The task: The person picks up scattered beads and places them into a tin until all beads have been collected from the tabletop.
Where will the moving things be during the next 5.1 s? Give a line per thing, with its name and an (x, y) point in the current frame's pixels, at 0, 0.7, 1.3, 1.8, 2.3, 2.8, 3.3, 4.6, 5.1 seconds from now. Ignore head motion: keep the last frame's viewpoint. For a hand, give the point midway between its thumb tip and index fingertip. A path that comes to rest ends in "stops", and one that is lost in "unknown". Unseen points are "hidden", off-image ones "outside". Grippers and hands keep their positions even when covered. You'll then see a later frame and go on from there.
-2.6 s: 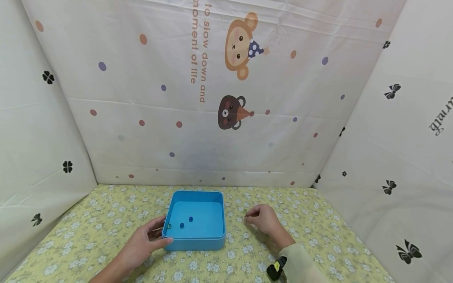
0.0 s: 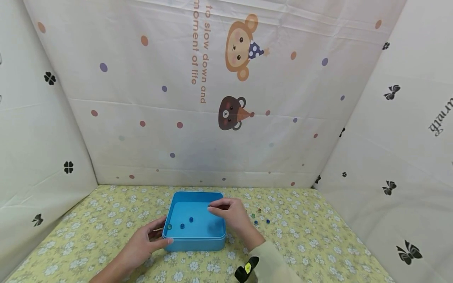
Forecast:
reddish-brown glass bead: (210, 205) (202, 204) (194, 206) (190, 208) (190, 210) (191, 211) (191, 212) (174, 219) (174, 219)
right hand: (209, 209) (200, 207) (193, 210) (190, 212) (189, 214) (190, 214) (190, 215) (192, 212) (198, 209)

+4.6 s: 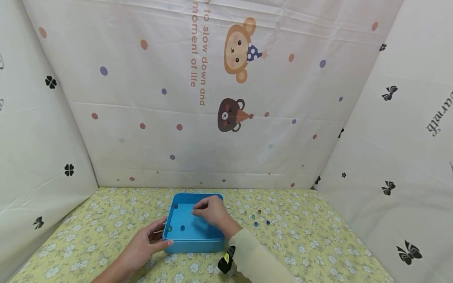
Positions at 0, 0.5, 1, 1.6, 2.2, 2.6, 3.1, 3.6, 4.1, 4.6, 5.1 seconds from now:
right hand: (192, 213) (197, 211) (205, 210) (221, 207) (239, 207) (251, 207) (262, 209) (266, 214) (268, 220) (267, 222) (267, 225)

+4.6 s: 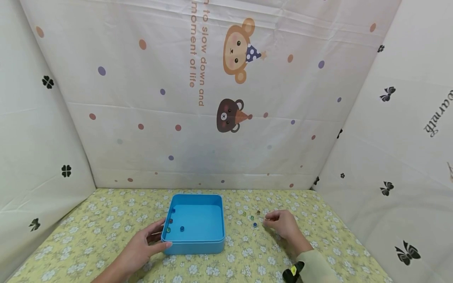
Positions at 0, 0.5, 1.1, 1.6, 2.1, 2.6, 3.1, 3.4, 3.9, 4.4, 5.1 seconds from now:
dark blue glass bead: (266, 222) (267, 222) (267, 222) (266, 223) (260, 222) (249, 219) (238, 216) (230, 214) (221, 211) (215, 210) (205, 209)
right hand: (266, 223) (266, 226) (268, 228) (267, 227) (260, 227) (248, 223) (237, 219) (229, 218) (220, 215) (213, 213) (203, 211)

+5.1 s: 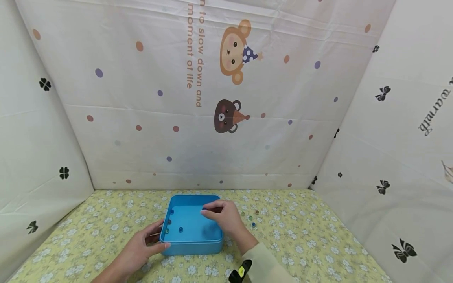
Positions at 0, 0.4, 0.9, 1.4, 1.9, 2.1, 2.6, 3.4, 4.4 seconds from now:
dark blue glass bead: (203, 209) (198, 210) (193, 210) (190, 211) (188, 212) (188, 212) (187, 215) (188, 222) (188, 222)
right hand: (201, 212) (197, 213) (192, 213) (189, 214) (186, 215) (186, 216) (185, 219) (187, 217) (195, 211)

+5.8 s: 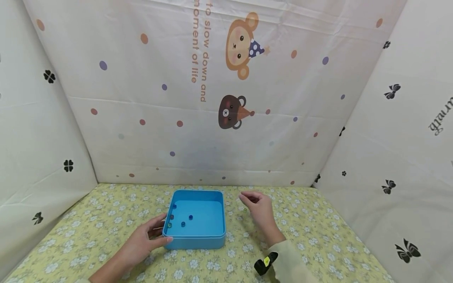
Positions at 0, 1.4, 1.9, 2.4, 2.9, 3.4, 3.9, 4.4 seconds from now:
right hand: (241, 196) (258, 199) (260, 206) (260, 209) (260, 211) (261, 212) (260, 211) (254, 212)

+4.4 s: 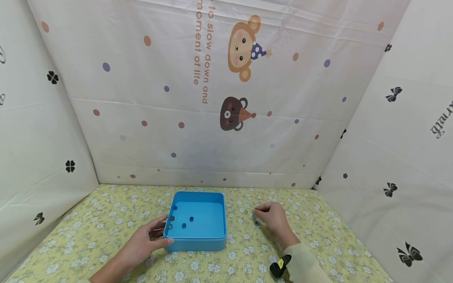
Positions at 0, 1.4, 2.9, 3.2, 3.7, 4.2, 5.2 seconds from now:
amber glass bead: (256, 209) (244, 212) (239, 211) (237, 210) stops
right hand: (255, 213) (243, 216) (238, 215) (236, 213) stops

